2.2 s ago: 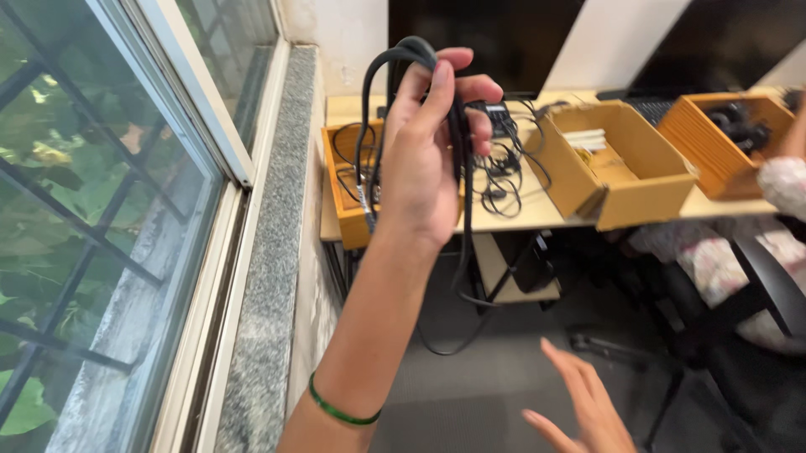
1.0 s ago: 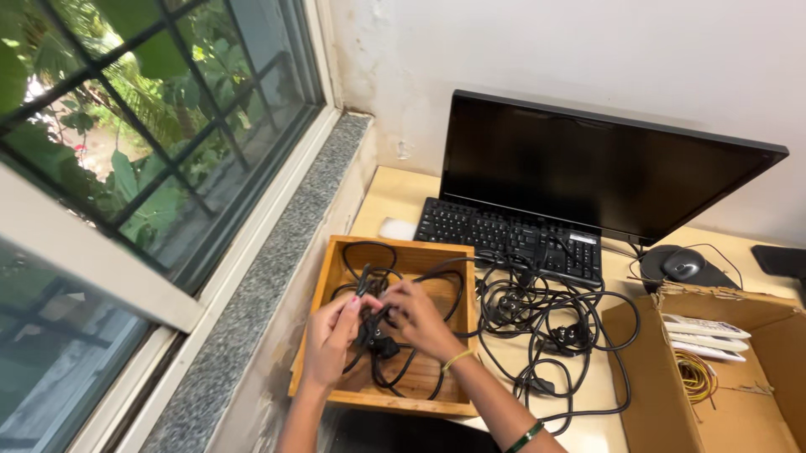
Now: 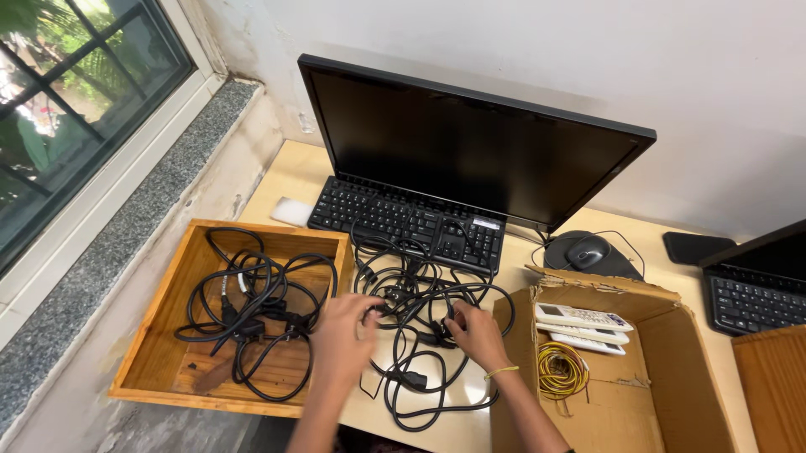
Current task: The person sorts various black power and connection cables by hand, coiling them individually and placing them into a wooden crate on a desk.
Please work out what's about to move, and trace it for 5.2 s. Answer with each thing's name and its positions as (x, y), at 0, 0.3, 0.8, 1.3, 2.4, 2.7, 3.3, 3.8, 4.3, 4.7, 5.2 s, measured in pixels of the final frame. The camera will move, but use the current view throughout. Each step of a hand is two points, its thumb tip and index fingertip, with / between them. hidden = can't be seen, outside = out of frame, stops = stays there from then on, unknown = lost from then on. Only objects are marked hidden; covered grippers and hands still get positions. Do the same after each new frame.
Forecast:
thin black USB cable: (390, 296) (404, 283) (433, 259) (462, 219) (348, 181) (421, 210) (313, 256) (315, 274) (336, 272) stops
thick black power cable: (460, 308) (485, 280) (512, 222) (524, 222) (502, 213) (507, 208) (507, 208) (507, 208) (514, 202) (518, 171) (463, 162)
left hand: (374, 317)/(378, 304) (431, 311)/(423, 285) (442, 278)/(436, 259) (451, 196)/(459, 199) (350, 182)/(306, 153) (438, 245)/(425, 216) (312, 260)/(310, 253) (333, 284)/(308, 262) (405, 260)/(387, 229) (512, 254)/(479, 204) (442, 164)/(450, 182)
right hand: (445, 320)/(454, 316) (477, 285)/(479, 291) (524, 221)/(519, 230) (527, 227)/(522, 236) (466, 201)/(462, 228) (408, 183)/(392, 225) (488, 245)/(487, 201) (492, 243)/(496, 216) (504, 215)/(507, 212) (511, 203)/(517, 205) (535, 184)/(539, 147)

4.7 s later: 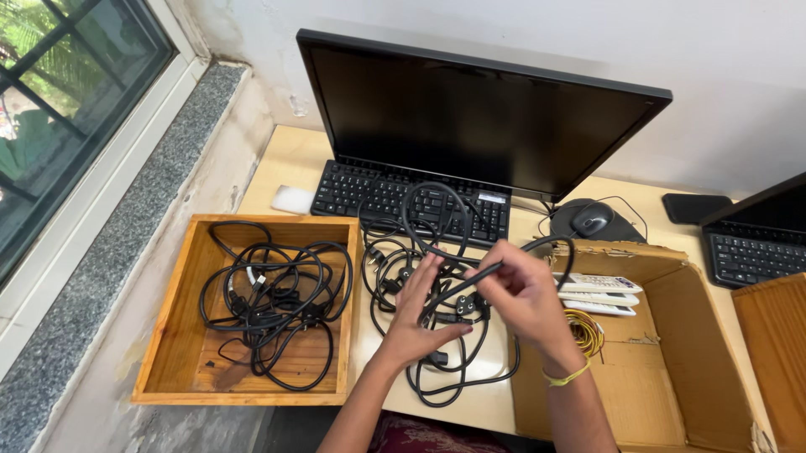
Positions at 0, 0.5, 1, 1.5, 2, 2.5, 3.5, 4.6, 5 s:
thick black power cable: (472, 258) (400, 237) (381, 175) (180, 279) (209, 298) (243, 283) (284, 284) (284, 284) hidden
black power cable with large plug: (447, 359) (447, 359) (447, 359) (426, 334) (418, 321) (418, 321) (447, 325) (454, 260) (386, 221)
left hand: (472, 331)/(441, 259) (383, 221)/(394, 243) (303, 119)/(335, 168) (70, 220)/(118, 269) (212, 292)/(208, 289) (233, 320)/(213, 270) (438, 333)/(395, 294) (441, 280)/(424, 280) (360, 242)/(330, 251)
right hand: (472, 277)/(480, 281) (493, 280)/(504, 230) (444, 303)/(447, 256) (429, 246)/(428, 274) (289, 272)/(274, 280) (439, 283)/(433, 276) (475, 282)/(490, 301) (554, 276)/(545, 289) (474, 316)/(486, 265)

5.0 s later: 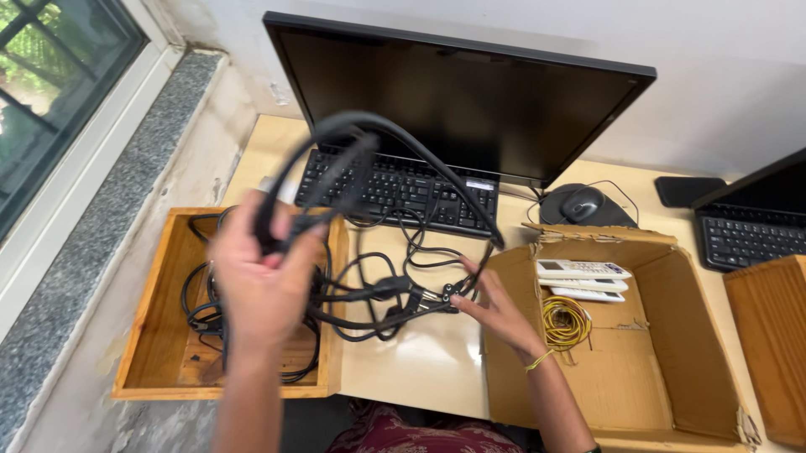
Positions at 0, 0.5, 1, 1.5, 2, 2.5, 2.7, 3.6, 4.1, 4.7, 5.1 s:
black power cable with large plug: (340, 208) (27, 241) (217, 287) (248, 276) (260, 287) (259, 288) (255, 299) stops
black power cable with small three-pin plug: (428, 252) (428, 252) (428, 252) (428, 252) (428, 252) (422, 252) (420, 253) (413, 237) (361, 178) (245, 245) (251, 242)
left hand: (318, 230)/(284, 239) outside (146, 316)/(123, 314) (218, 325)/(147, 311) (222, 328)/(161, 302) (215, 323)/(181, 300) (256, 336)/(246, 315) (361, 307)/(304, 249) (257, 240)/(248, 212) (173, 253)/(159, 231) (244, 294)/(204, 270)
right hand: (451, 304)/(463, 253) (318, 332)/(314, 284) (311, 301)/(313, 276) (296, 293)/(277, 252) (286, 339)/(271, 295) (410, 288)/(424, 244) (410, 301)/(419, 262) (444, 274)/(442, 273) (387, 227)/(371, 190) (286, 233)/(307, 197) (279, 263)/(272, 223)

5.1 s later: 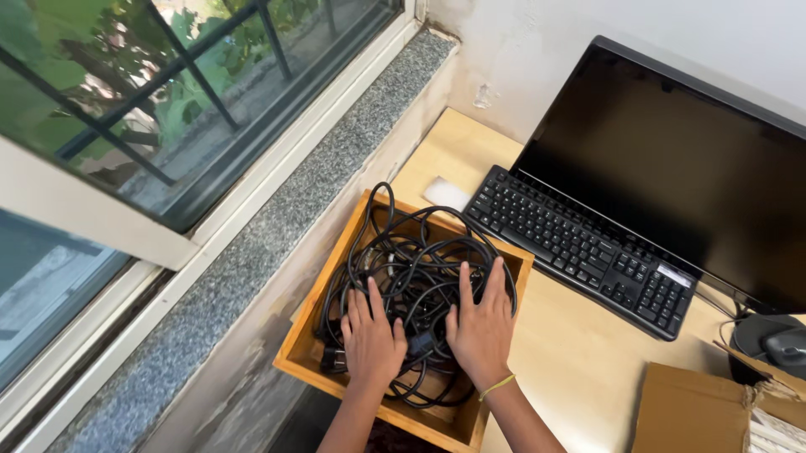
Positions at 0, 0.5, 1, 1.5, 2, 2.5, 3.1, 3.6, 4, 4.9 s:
black power cable with small three-pin plug: (422, 264) (413, 275) (435, 290) (428, 326) (435, 313) (428, 309) (549, 339) outside outside (479, 445)
left hand: (397, 317)/(367, 277) (386, 319)/(357, 279) (388, 329)/(377, 289) (397, 367)/(390, 363) (416, 333)/(406, 303) (400, 288)/(386, 256) (524, 365)/(534, 311) outside outside (440, 433)/(447, 386)
right hand: (454, 305)/(467, 261) (448, 309)/(453, 270) (487, 387)/(497, 359) (455, 347)/(444, 314) (486, 326)/(521, 284) (519, 375)/(536, 332) (533, 389)/(527, 345) (499, 448)/(505, 369) (692, 417)/(647, 435) (558, 405)/(557, 428)

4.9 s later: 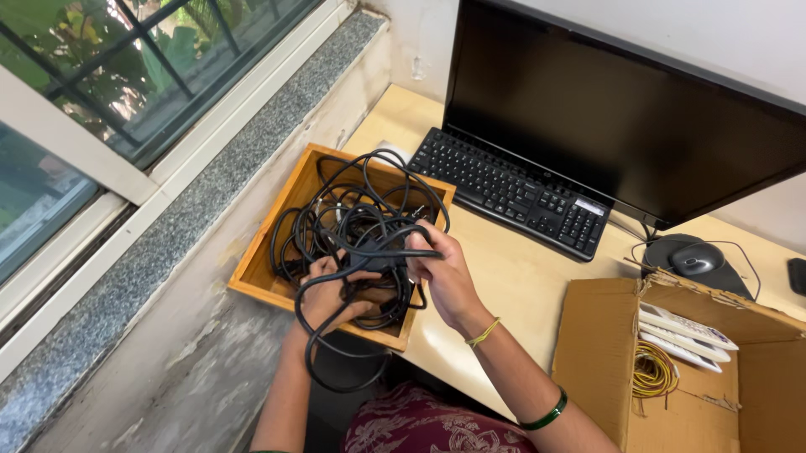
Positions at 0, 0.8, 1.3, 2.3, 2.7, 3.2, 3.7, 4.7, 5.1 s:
black power cable with small three-pin plug: (365, 277) (367, 293) (438, 255) (428, 267) (427, 259) (505, 277) (542, 293) (522, 289) (506, 286)
left hand: (366, 313)/(372, 275) (391, 279)/(372, 249) (327, 249)/(307, 209) (379, 279)/(379, 274) (341, 256)/(337, 250) (439, 263)/(433, 271) (497, 262)/(492, 281) (483, 267)/(492, 277) (479, 267)/(496, 270)
right hand: (414, 235)/(418, 255) (401, 264)/(401, 272) (509, 224)/(498, 249) (474, 245)/(472, 267) (475, 244)/(470, 264) (569, 286)/(551, 274) (613, 325)/(598, 332) (560, 317)/(580, 288) (497, 307)/(480, 304)

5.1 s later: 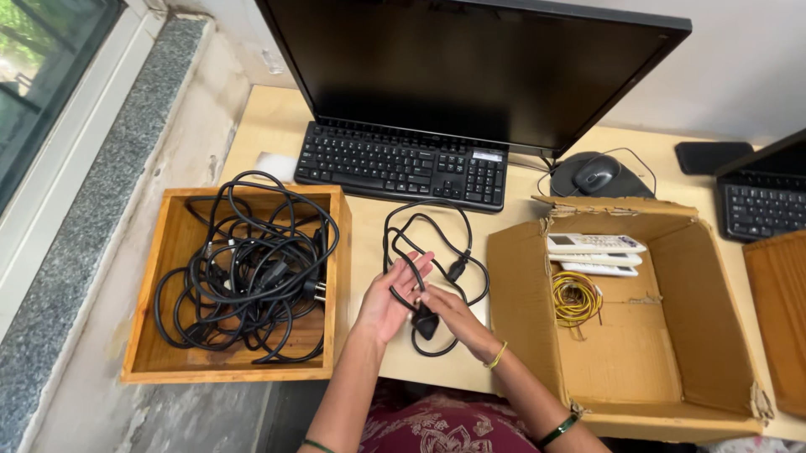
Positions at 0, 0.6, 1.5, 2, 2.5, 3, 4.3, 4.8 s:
black power cable with small three-pin plug: (428, 271) (441, 257) (445, 240) (438, 267) (428, 264) (422, 270) (422, 252) (428, 256)
left hand: (395, 260)/(416, 255) (370, 251)/(376, 248) (418, 218)/(415, 218) (447, 279)/(449, 278) (459, 293)/(453, 298) (432, 288)/(430, 271) (424, 266)/(444, 277) (395, 245)/(413, 274)
right hand: (424, 296)/(410, 296) (509, 251)/(509, 276) (624, 247)/(599, 273) (488, 248)/(489, 272) (495, 242)/(482, 244) (463, 275)/(470, 264) (480, 243)/(462, 253) (430, 281)/(423, 265)

